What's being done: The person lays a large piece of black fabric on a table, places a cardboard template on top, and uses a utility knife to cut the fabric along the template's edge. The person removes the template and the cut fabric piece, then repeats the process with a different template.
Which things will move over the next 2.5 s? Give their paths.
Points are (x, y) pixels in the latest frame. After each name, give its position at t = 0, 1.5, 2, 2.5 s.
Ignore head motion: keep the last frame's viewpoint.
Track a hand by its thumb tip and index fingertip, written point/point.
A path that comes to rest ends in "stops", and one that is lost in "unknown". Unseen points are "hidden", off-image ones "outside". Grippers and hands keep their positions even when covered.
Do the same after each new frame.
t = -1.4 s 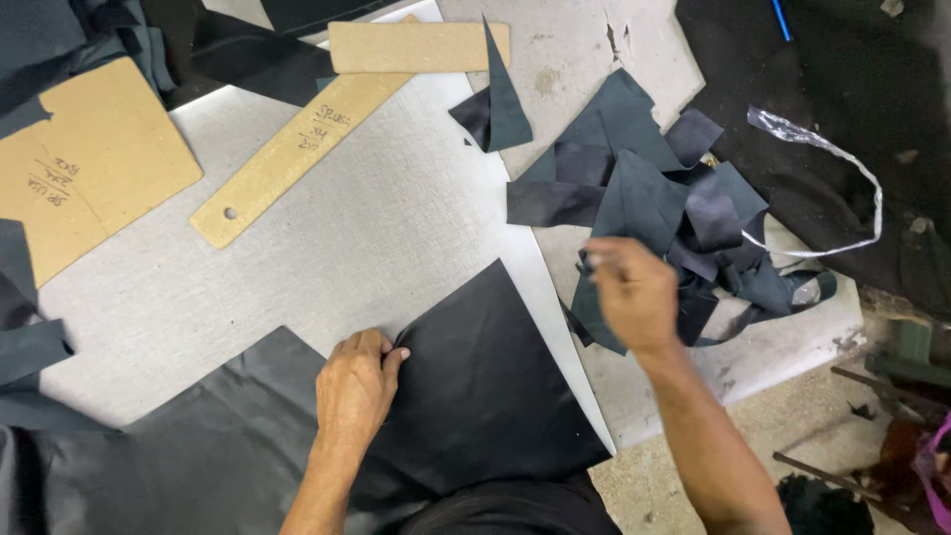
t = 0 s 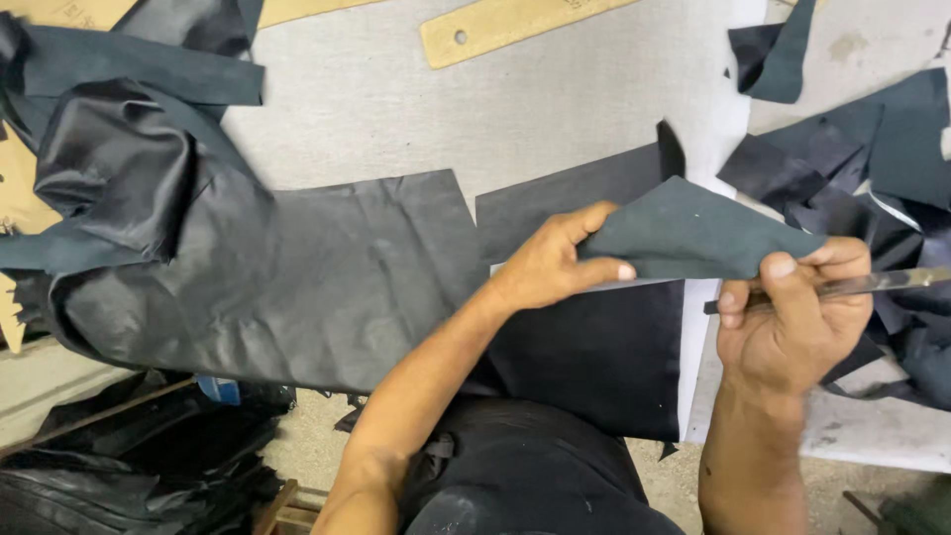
cut leather piece: (691, 238) outside hidden hidden
silver utility knife: (869, 282) (728, 124) (750, 143) (739, 129)
small black leather scrap: hidden (704, 130) (721, 150) (711, 155)
left hand: (628, 272)/(627, 215) outside unknown
right hand: (778, 264)/(804, 269) (713, 146)/(728, 155) (735, 173)/(745, 174) (718, 153)/(736, 150)

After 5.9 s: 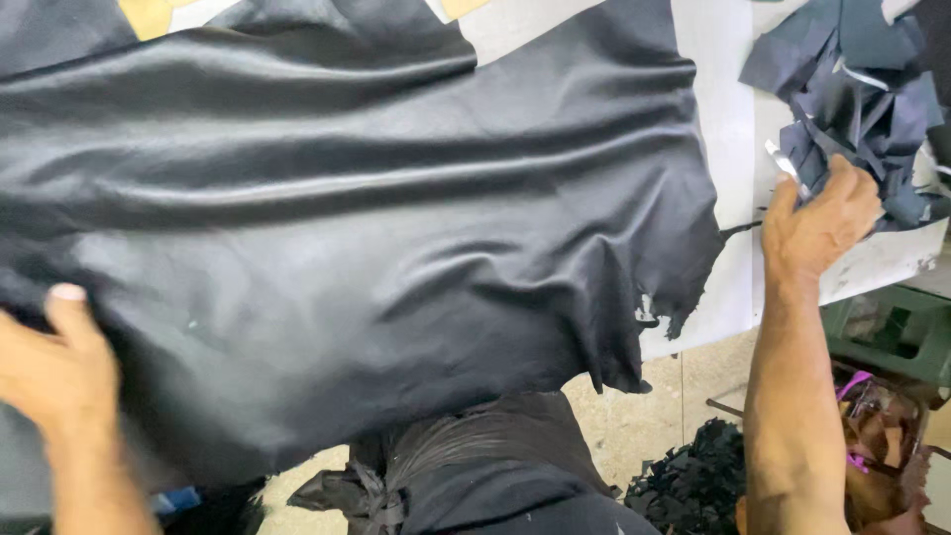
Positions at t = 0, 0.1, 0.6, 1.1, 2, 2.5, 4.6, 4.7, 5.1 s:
large black leather sheet: (342, 238) (338, 247) (330, 257) (345, 254) (277, 269) (221, 214) (703, 218) stops
silver utility knife: (786, 165) (803, 179) (810, 185) (817, 190) stops
large cardboard template: outside outside outside outside outside outside hidden hidden (414, 256)
left hand: (111, 277)/(22, 249) (164, 361)/(77, 348) (111, 459)/(67, 468) (94, 459)/(85, 471) (269, 117)/(214, 54) outside unknown
right hand: (788, 183)/(826, 173) (786, 210)/(807, 208) (685, 235)/(695, 235) (702, 222)/(713, 226) (367, 208)/(329, 142) (376, 156)/(347, 77) (564, 257)/(585, 200) (650, 221)/(686, 170) (695, 260)/(707, 231)

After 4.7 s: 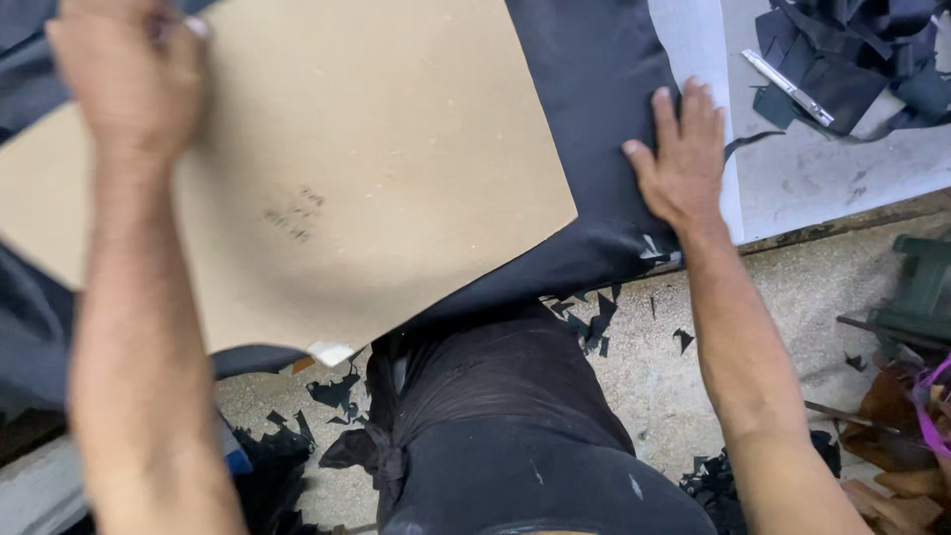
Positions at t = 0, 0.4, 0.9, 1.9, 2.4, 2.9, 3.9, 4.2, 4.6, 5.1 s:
large black leather sheet: (587, 104) (587, 104) (587, 104) (196, 171) (231, 155) (129, 180) stops
large cardboard template: hidden (368, 180) (467, 158) (378, 141) (378, 141) (378, 141) (440, 81) (431, 117) (426, 105) (433, 126)
right hand: (614, 150)/(645, 94) (663, 184)/(672, 152) (647, 184)/(661, 153) outside outside (469, 22)/outside (655, 202)/(665, 213) (672, 180)/(685, 164) (637, 183)/(641, 159) (642, 215)/(650, 194)

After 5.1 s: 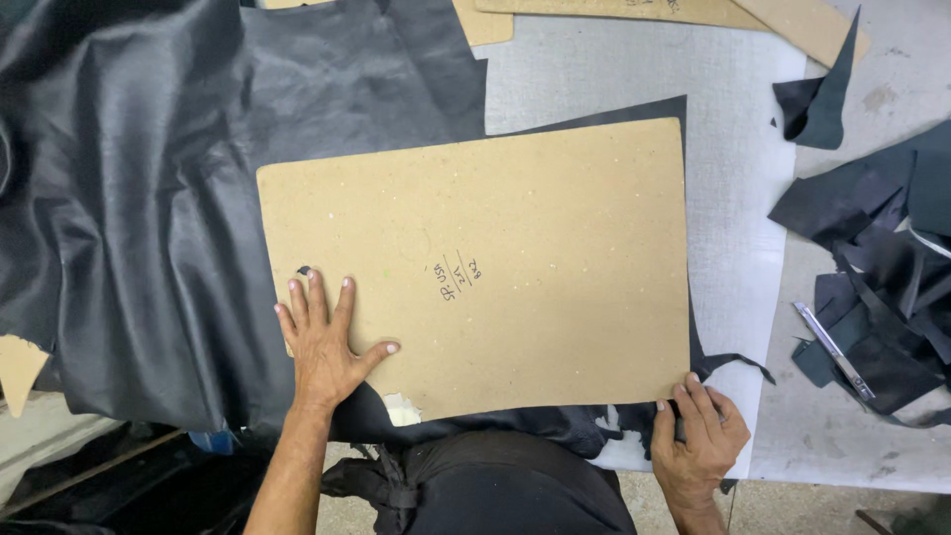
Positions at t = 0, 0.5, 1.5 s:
left hand: (399, 347)/(346, 281) (361, 347)/(314, 292) (341, 361)/(297, 325)

